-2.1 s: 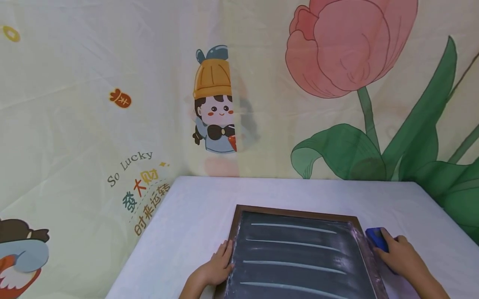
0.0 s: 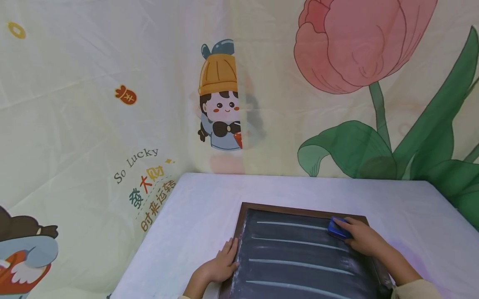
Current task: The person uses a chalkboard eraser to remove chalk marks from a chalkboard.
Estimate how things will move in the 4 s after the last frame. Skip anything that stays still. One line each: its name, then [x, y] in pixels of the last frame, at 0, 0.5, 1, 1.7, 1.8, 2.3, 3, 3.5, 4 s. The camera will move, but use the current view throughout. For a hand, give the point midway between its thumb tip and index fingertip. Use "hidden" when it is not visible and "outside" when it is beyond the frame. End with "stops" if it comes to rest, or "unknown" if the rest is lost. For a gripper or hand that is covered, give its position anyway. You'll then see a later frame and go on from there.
blue chalkboard eraser: [341, 229] [329, 226] [319, 225] [306, 223] [304, 223] [296, 222] [282, 221] [273, 221] [263, 220]
right hand: [340, 232] [327, 230] [317, 229] [304, 226] [303, 226] [295, 225] [280, 223] [271, 223] [261, 222]

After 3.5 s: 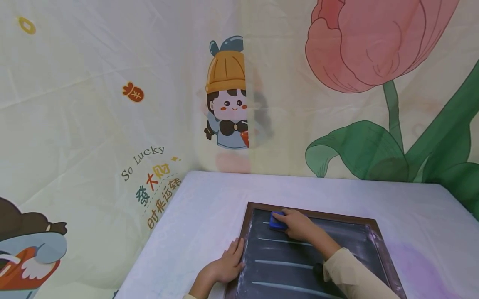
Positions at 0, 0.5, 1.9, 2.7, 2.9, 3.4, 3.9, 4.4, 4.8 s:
blue chalkboard eraser: [280, 222] [270, 221] [269, 221] [284, 222] [288, 222] [301, 224] [318, 225] [331, 227] [345, 229]
right hand: [278, 224] [267, 222] [266, 224] unknown

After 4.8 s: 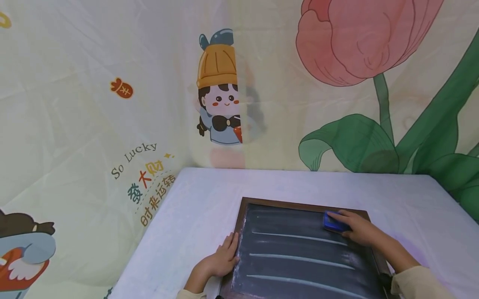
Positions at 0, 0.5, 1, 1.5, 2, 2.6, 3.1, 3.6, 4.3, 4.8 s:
blue chalkboard eraser: [337, 223] [338, 224] [340, 226] [343, 236] [343, 242] [339, 242] [327, 240] [310, 238] [297, 236] [287, 235]

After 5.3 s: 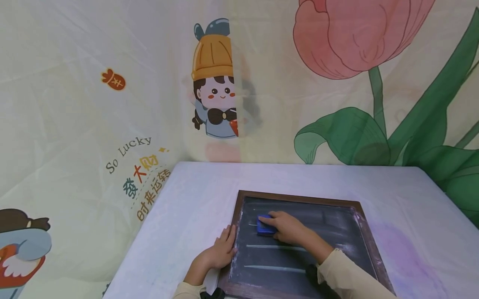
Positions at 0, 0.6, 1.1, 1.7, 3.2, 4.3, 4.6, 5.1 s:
blue chalkboard eraser: [268, 226] [251, 225] [250, 225] [261, 226] [307, 228] [338, 229] [337, 230] [340, 238]
right hand: [265, 228] [249, 228] [246, 228] [258, 229] [304, 231] [335, 234] [335, 233] [336, 241]

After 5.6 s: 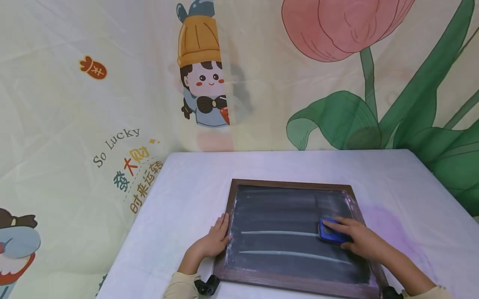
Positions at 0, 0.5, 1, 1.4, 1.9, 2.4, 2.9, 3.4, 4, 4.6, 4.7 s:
blue chalkboard eraser: [334, 231] [333, 232] [324, 232] [316, 231] [303, 230] [288, 230] [274, 230] [264, 230] [252, 229] [239, 228] [239, 228]
right hand: [331, 236] [328, 236] [320, 235] [312, 234] [299, 234] [285, 233] [272, 233] [261, 233] [249, 233] [237, 233] [237, 233]

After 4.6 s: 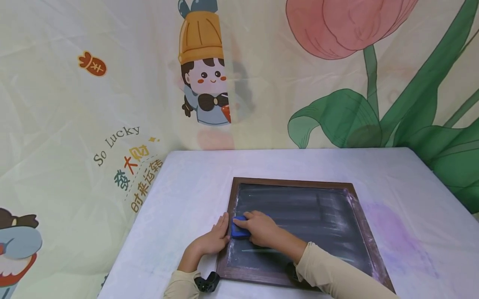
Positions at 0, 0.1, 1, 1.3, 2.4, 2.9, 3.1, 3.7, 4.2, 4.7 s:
blue chalkboard eraser: [242, 227] [242, 227] [258, 227] [266, 228] [304, 229] [322, 231] [330, 232] [338, 235] [342, 246] [345, 256]
right hand: [240, 231] [240, 231] [255, 231] [264, 231] [302, 232] [319, 235] [326, 236] [335, 238] [339, 249] [341, 260]

